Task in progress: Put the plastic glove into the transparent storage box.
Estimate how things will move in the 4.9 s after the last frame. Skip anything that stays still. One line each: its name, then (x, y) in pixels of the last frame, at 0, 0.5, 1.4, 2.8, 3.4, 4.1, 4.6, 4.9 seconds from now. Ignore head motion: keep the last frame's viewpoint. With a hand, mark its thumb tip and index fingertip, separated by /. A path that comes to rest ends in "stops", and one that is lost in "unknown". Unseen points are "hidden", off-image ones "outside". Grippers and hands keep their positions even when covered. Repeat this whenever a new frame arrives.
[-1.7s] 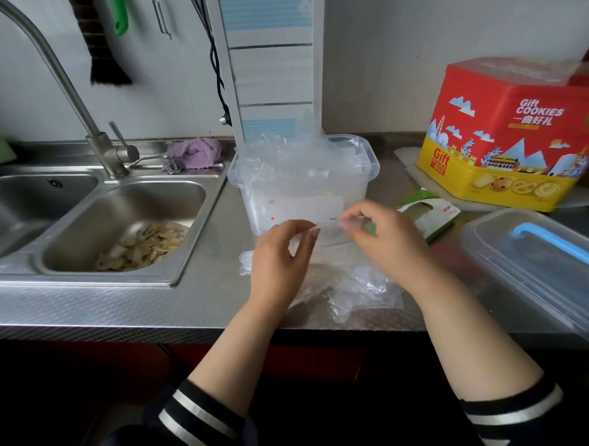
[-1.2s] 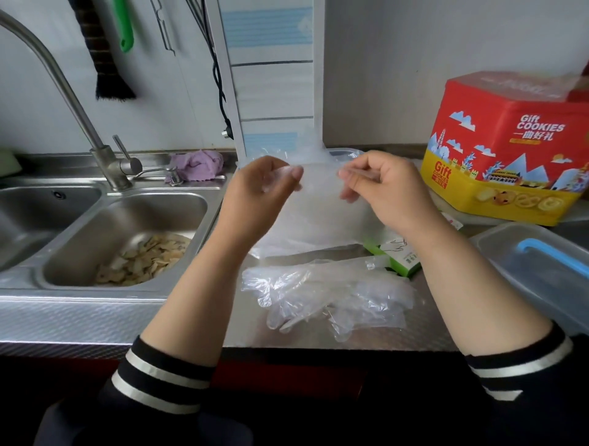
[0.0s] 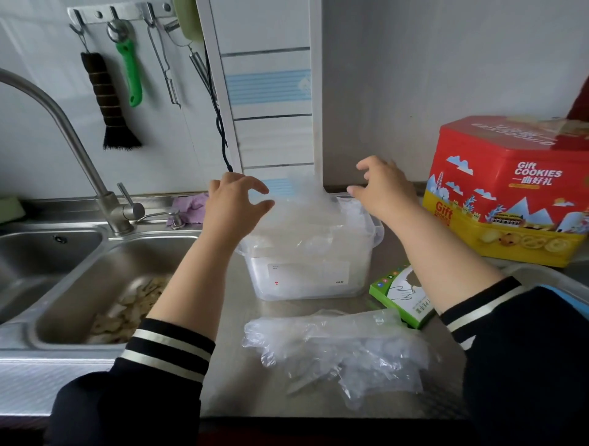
clear plastic glove: hidden hidden (330, 271) (303, 226) (305, 231) hidden hidden hidden
clear plastic glove: hidden hidden hidden hidden hidden (341, 328) (331, 321) (335, 317)
left hand: (269, 198)/(264, 188) (338, 279)/(332, 279) (309, 247)/(309, 256) (286, 252)/(288, 212) (283, 242)/(288, 220) (345, 324)/(337, 307) (302, 295)/(304, 298) (345, 320)/(323, 294)
right hand: (349, 183)/(359, 164) (345, 342)/(332, 304) (346, 265)/(349, 243) (316, 247)/(323, 213) (321, 246)/(329, 227) (341, 321)/(342, 309) (348, 295)/(352, 296) (355, 288)/(361, 306)

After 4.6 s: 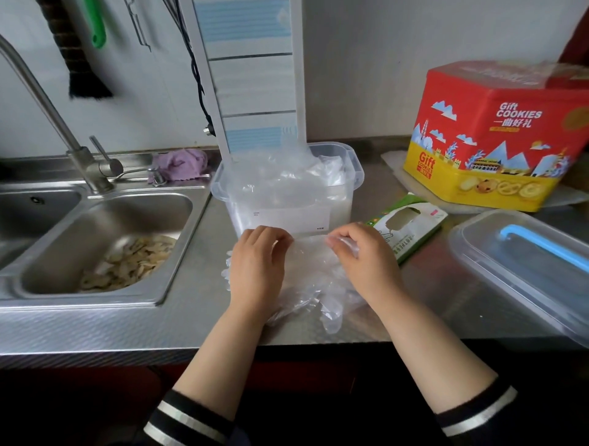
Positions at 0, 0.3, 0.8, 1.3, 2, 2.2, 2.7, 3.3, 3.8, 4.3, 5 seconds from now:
clear plastic glove: (311, 262) (315, 257) (311, 263) (309, 265) (305, 211) (309, 192) (290, 174) (288, 174) (288, 174) hidden hidden
clear plastic glove: hidden hidden hidden hidden hidden hidden hidden hidden (311, 280) (307, 275) (285, 183)
left hand: (284, 240)/(286, 242) (324, 259)/(304, 237) (288, 231)/(286, 248) (289, 231)/(284, 251) (309, 201)/(286, 183) (295, 210)/(291, 189) (252, 149)/(240, 140) (261, 163)/(258, 155) (312, 261)/(309, 259) (309, 258)/(298, 251) (274, 141)/(262, 149)
right hand: (328, 238)/(332, 239) (335, 231)/(340, 248) (325, 238)/(332, 225) (328, 233)/(330, 227) (326, 165)/(324, 170) (325, 139)/(320, 146) (318, 135)/(316, 139) (342, 152)/(330, 130) (316, 275)/(326, 268) (313, 228)/(320, 243) (329, 148)/(327, 158)

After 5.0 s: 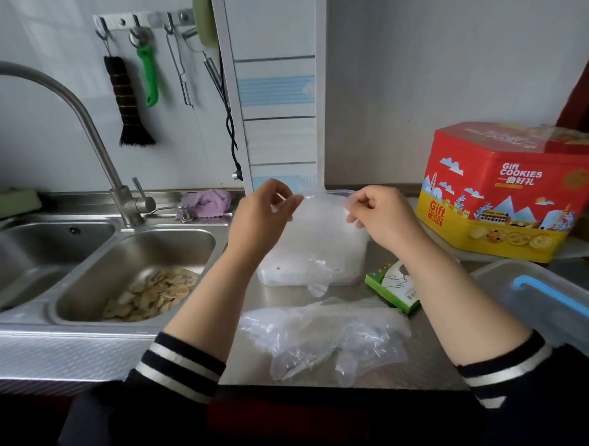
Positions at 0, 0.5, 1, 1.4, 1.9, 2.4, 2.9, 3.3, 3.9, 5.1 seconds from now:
clear plastic glove: (318, 237) (309, 212) (322, 222) (322, 222) (322, 222) hidden hidden hidden hidden hidden
clear plastic glove: hidden hidden hidden hidden (344, 321) (336, 293) (326, 241) (310, 214) stops
left hand: (299, 192)/(288, 198) (283, 195)/(289, 187) (311, 214)/(311, 227) (313, 219)/(317, 218) (341, 308)/(334, 291) (334, 277)/(328, 255) (310, 204)/(310, 209) (280, 185)/(286, 179) (298, 200)/(298, 206) (341, 281)/(333, 276)
right hand: (347, 199)/(346, 207) (349, 202)/(354, 201) (351, 206)/(358, 190) (349, 255)/(354, 252) (343, 291)/(351, 295) (348, 244)/(349, 263) (348, 213)/(345, 217) (332, 185)/(336, 179) (340, 203)/(336, 191) (338, 261)/(348, 284)

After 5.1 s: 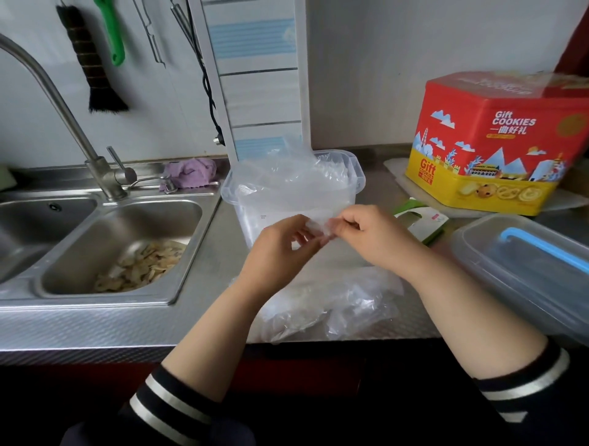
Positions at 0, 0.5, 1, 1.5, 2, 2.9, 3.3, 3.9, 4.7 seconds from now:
clear plastic glove: (322, 257) (315, 220) (290, 176) (300, 183) (290, 175) (290, 175) hidden hidden hidden
clear plastic glove: hidden hidden (301, 245) (301, 245) (301, 245) (309, 237) (301, 190) (297, 172) (288, 173)
left hand: (327, 240)/(319, 236) (329, 201)/(306, 180) (254, 148)/(253, 136) (273, 159)/(282, 156) (290, 205)/(290, 206) (285, 208)/(283, 216) (248, 147)/(263, 166) (265, 151)/(263, 165) (242, 143)/(239, 142)
right hand: (324, 220)/(334, 242) (319, 176)/(322, 184) (321, 142)/(328, 144) (305, 174)/(318, 153) (318, 208)/(328, 214) (334, 208)/(337, 218) (330, 160)/(332, 175) (326, 136)/(329, 151) (330, 151)/(338, 150)

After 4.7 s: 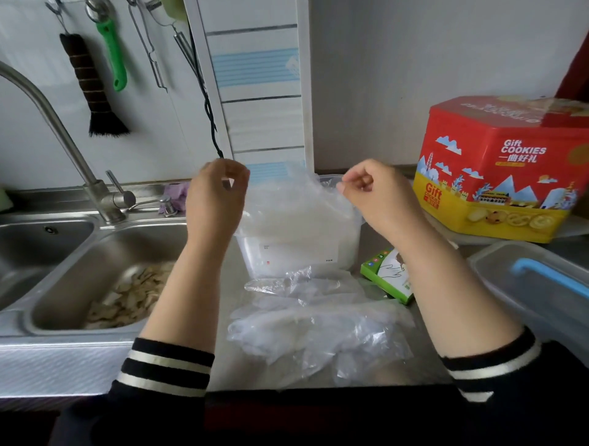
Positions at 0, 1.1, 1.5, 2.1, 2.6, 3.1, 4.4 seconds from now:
clear plastic glove: hidden (319, 273) (321, 260) (301, 216) (295, 201) (304, 209) hidden
left hand: (245, 173)/(241, 172) (317, 263)/(301, 237) (313, 224)/(327, 226) (284, 179)/(276, 171) (267, 168)/(270, 162) (278, 172)/(281, 169) (306, 221)/(301, 220)
right hand: (336, 182)/(344, 181) (329, 237)/(328, 245) (333, 219)/(330, 229) (333, 174)/(330, 162) (333, 174)/(335, 168) (330, 178)/(332, 169) (341, 231)/(334, 221)

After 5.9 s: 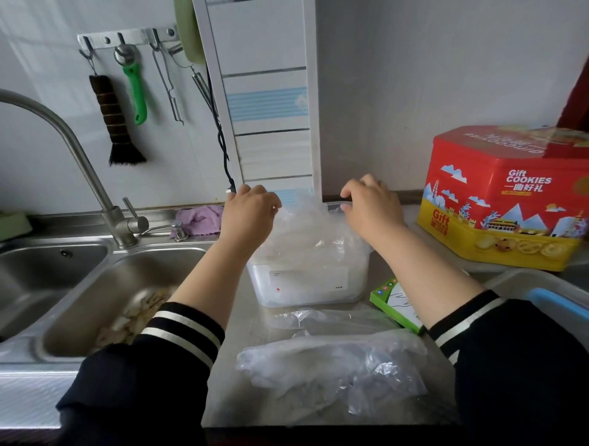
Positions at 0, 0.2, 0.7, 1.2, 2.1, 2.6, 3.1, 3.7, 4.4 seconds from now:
clear plastic glove: (327, 319) (327, 319) (327, 319) (338, 319) (336, 277) (331, 264) (303, 224) (304, 236) (304, 236)
left hand: (273, 204)/(278, 199) (273, 196)/(285, 197) (286, 223)/(285, 233) (331, 315)/(328, 300) (311, 251)/(302, 253) (300, 258)/(298, 213) (268, 190)/(267, 181) (280, 222)/(274, 213) (330, 366)/(327, 325)
right hand: (346, 201)/(346, 194) (323, 205)/(317, 208) (330, 221)/(328, 231) (357, 319)/(347, 302) (393, 215)/(374, 239) (355, 226)/(343, 219) (335, 210)/(338, 186) (335, 232)/(339, 214) (357, 369)/(348, 332)

